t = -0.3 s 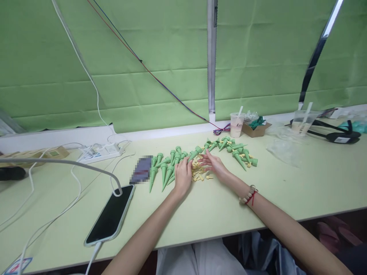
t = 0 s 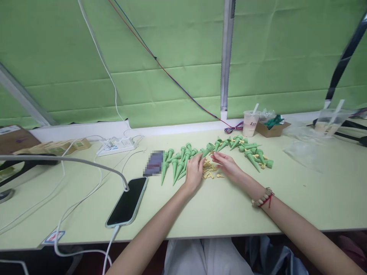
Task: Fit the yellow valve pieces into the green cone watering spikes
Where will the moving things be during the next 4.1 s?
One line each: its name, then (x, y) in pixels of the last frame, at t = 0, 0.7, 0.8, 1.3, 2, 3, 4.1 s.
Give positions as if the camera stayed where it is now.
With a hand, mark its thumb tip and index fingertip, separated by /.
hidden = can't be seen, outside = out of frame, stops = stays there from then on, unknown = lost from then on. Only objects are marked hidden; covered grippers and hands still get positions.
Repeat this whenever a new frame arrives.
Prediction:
green cone watering spike: (206, 151) (209, 152) (210, 151) (208, 154) (207, 155) (203, 157) (210, 159)
small yellow valve piece: hidden (214, 154) (215, 153) (214, 156) hidden (208, 160) (216, 161)
left hand: (204, 159)/(204, 156) (208, 160)/(208, 156) (208, 160)/(210, 157) (209, 162)/(211, 168) (206, 161)/(208, 157) (208, 160)/(204, 167) (215, 165)/(213, 170)
right hand: (213, 153)/(211, 154) (215, 151)/(216, 153) (215, 151)/(217, 153) (213, 155)/(215, 155) (212, 157)/(213, 157) (209, 157)/(214, 164) (217, 156)/(223, 164)

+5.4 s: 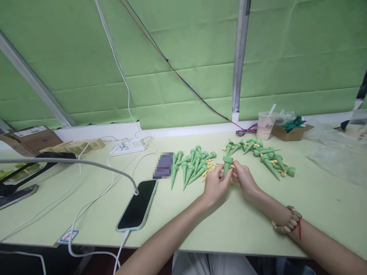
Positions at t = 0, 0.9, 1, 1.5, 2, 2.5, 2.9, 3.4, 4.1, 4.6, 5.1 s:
green cone watering spike: (227, 166) (227, 170) (227, 169) (225, 173) (226, 176) (217, 165) (217, 165) (215, 161) stops
small yellow valve piece: (232, 167) hidden hidden hidden hidden (223, 166) hidden hidden hidden hidden hidden
left hand: (232, 171)/(226, 178) (233, 167)/(231, 173) (234, 167)/(230, 165) (232, 167)/(228, 160) (231, 170)/(234, 167) (224, 161)/(218, 152) (224, 161)/(219, 154) (220, 156)/(216, 156) (219, 158)/(214, 156) stops
right hand: (231, 163)/(239, 173) (232, 163)/(239, 173) (233, 163)/(239, 173) (231, 164)/(235, 178) (230, 167)/(238, 179) (224, 162)/(225, 164) (224, 163)/(226, 166) (224, 162)/(224, 159) (223, 164)/(223, 161) stops

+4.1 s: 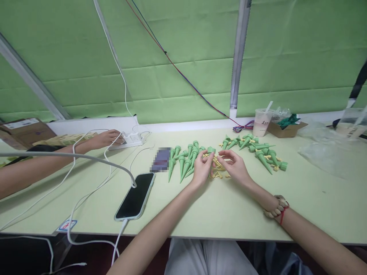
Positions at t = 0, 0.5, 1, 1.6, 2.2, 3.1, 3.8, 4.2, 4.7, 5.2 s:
green cone watering spike: (210, 155) (210, 154) (210, 154) (211, 154) (211, 154) (206, 153) (213, 152) (216, 155) (214, 155) (221, 153)
left hand: (215, 152)/(211, 151) (215, 153)/(210, 151) (214, 153)/(210, 150) (215, 154)/(210, 150) (214, 152)/(211, 152) (197, 148)/(201, 152) (214, 154)/(213, 147) (216, 157)/(218, 149) (211, 154)/(216, 158) (217, 156)/(221, 150)
right hand: (219, 157)/(219, 155) (218, 157)/(217, 156) (218, 158)/(217, 155) (217, 158)/(216, 157) (217, 160)/(217, 157) (227, 160)/(222, 158) (219, 157)/(217, 158) (218, 161)/(223, 164) (216, 160)/(213, 167) (220, 161)/(217, 165)

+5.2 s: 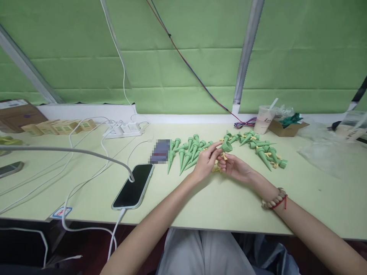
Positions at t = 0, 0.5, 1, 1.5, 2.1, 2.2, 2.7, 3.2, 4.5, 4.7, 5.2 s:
green cone watering spike: (224, 147) (222, 148) (209, 143) (219, 146) (221, 147) (222, 148) (223, 147) (213, 144) (218, 148) (217, 148) (214, 144)
left hand: (220, 150)/(224, 144) (221, 152)/(221, 151) (211, 145)/(211, 153) (218, 149)/(218, 150) (221, 150)/(223, 152) (222, 151)/(222, 152) (225, 151)/(225, 153) (215, 146)/(217, 151) (218, 150)/(217, 148) (219, 150)/(218, 151) (217, 147)/(217, 150)
right hand: (223, 155)/(219, 159) (223, 156)/(232, 157) (222, 147)/(219, 152) (220, 153)/(216, 157) (222, 155)/(228, 158) (223, 156)/(228, 158) (227, 153)/(230, 156) (223, 149)/(219, 148) (220, 154)/(222, 154) (222, 154)/(223, 155) (219, 151)/(217, 154)

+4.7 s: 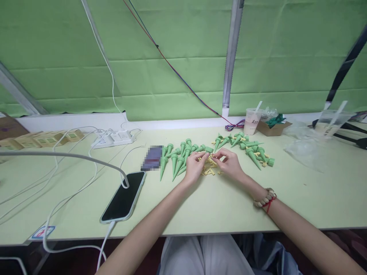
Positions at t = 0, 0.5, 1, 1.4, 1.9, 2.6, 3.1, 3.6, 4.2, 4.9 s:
right hand: (212, 157)/(214, 158) (210, 154)/(208, 157) (211, 156)/(218, 159) (218, 155)/(221, 159) (211, 155)/(211, 154) (211, 154)/(208, 156) (210, 161)/(208, 166) (212, 154)/(206, 160) (209, 159)/(211, 160) (212, 158)/(213, 155)

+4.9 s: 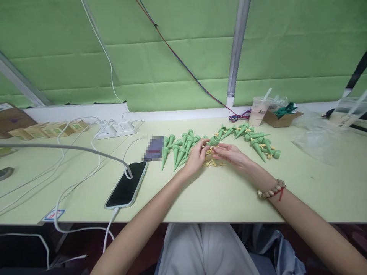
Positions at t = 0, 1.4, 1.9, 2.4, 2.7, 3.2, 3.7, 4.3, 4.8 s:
right hand: (214, 149)/(215, 146) (214, 151)/(218, 152) (212, 149)/(214, 149) (214, 142)/(208, 147) (213, 148)/(213, 150) (215, 144)/(211, 146) (215, 142)/(216, 147) (211, 151)/(215, 153) (214, 143)/(209, 146)

